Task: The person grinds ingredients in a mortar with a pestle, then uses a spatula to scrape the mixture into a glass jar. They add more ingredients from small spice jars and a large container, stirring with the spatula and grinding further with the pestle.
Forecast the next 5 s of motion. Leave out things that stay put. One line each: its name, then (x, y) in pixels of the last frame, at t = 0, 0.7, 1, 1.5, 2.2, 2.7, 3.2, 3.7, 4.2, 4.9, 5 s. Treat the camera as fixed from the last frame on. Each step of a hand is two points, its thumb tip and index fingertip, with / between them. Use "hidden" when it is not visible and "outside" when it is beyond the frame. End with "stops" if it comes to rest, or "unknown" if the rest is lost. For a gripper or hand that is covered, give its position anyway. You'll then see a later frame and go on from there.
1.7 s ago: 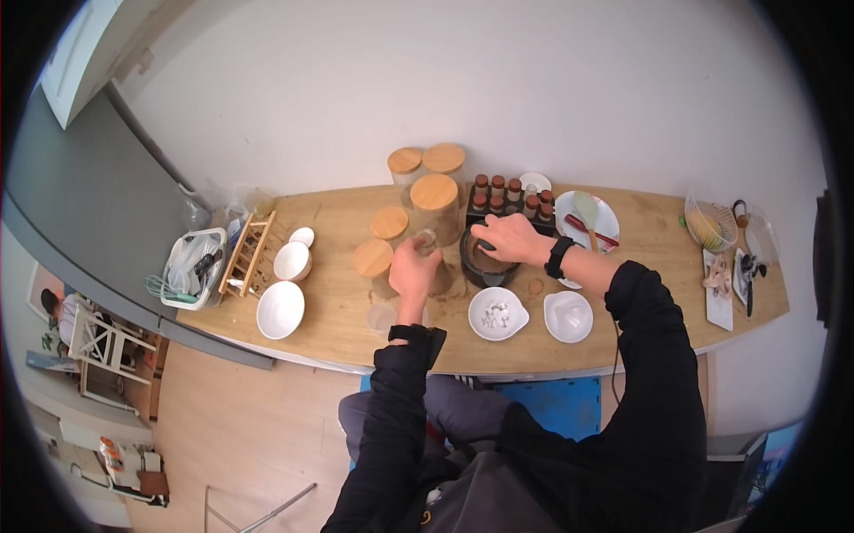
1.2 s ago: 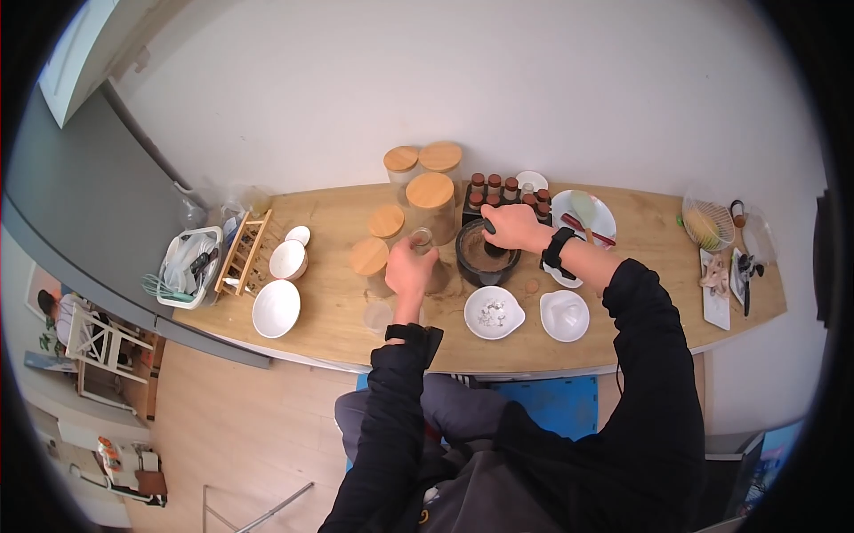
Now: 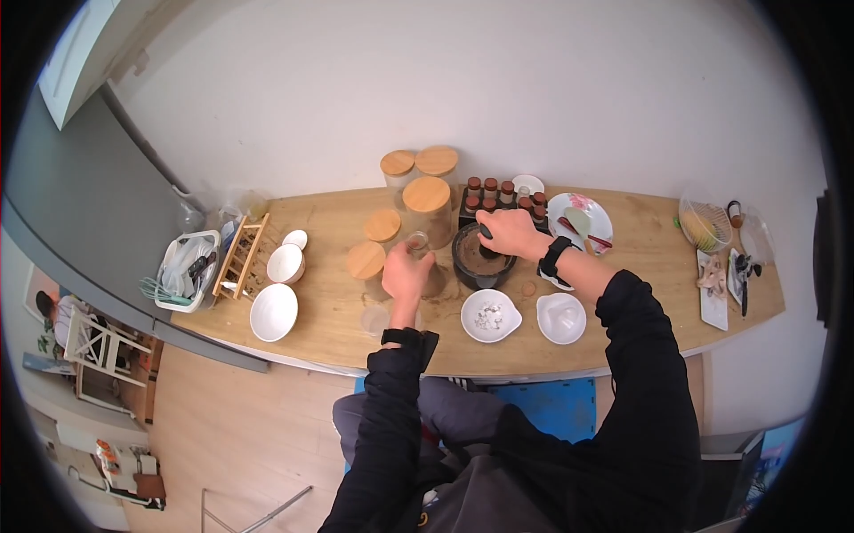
right hand: (482, 236)/(487, 222) (476, 242)/(479, 230) (469, 248)/(472, 236) (472, 233)/(476, 221) (484, 235)/(488, 226) (488, 240)/(495, 229) (484, 224)/(492, 219) (484, 239)/(483, 236) (484, 234)/(485, 235) (479, 239)/(480, 238) (485, 234)/(485, 233)

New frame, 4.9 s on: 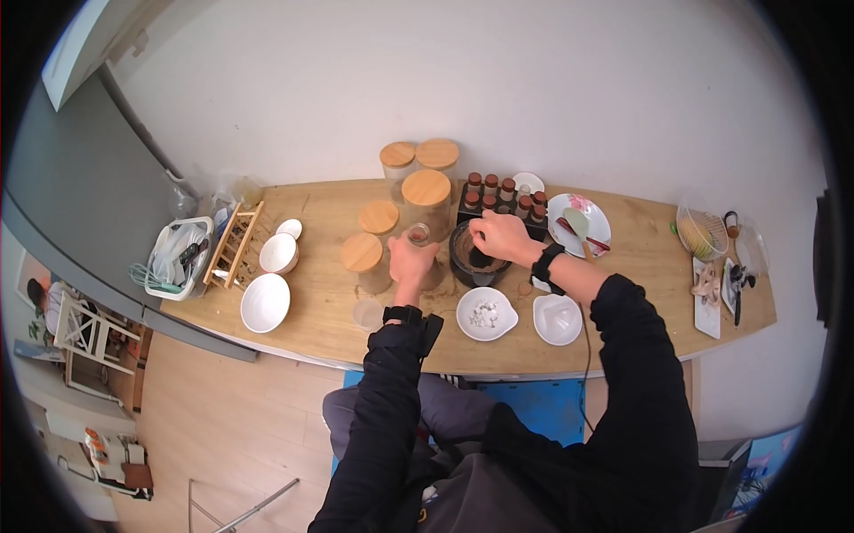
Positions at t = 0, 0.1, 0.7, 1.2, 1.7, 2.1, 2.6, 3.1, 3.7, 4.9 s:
black stone pestle: (480, 249) (486, 246) (479, 249) (484, 242) (477, 239) (476, 239) (479, 240) (484, 247) (477, 244) (486, 233)
right hand: (479, 236)/(480, 234) (484, 231)/(485, 230) (476, 231)/(478, 231) (481, 227)/(482, 226) (471, 229)/(474, 227) (474, 229)/(475, 226) (474, 226)/(478, 223) (486, 235)/(488, 232) (471, 227)/(473, 226) (483, 215)/(486, 214)

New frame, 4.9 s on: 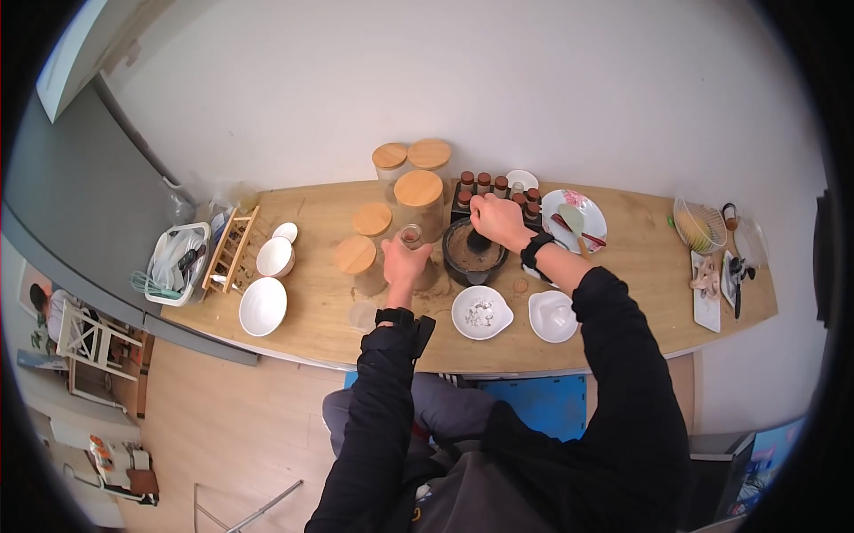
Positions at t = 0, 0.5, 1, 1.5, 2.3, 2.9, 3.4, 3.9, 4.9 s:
black stone pestle: (479, 232) (474, 234) (470, 247) (476, 246) (471, 248) (475, 244) (469, 248) (467, 248) (464, 239)
right hand: (475, 214)/(478, 213) (473, 217)/(475, 217) (463, 237)/(466, 232) (476, 230)/(479, 229) (468, 234)/(470, 232) (468, 226)/(471, 225) (459, 242)/(460, 234) (461, 238)/(461, 232) (462, 226)/(464, 221)

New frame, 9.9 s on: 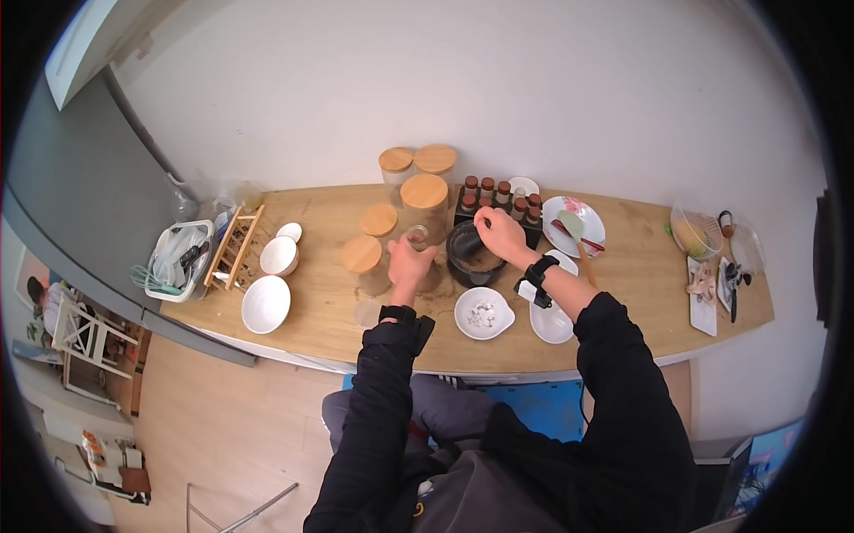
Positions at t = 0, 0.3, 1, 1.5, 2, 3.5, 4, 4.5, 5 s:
right hand: (481, 222)/(480, 222) (484, 231)/(486, 229) (480, 226)/(481, 224) (485, 231)/(486, 228) (480, 222)/(482, 220) (470, 233)/(471, 234) (472, 232)/(473, 232) (465, 229)/(467, 226) (462, 231)/(464, 226)

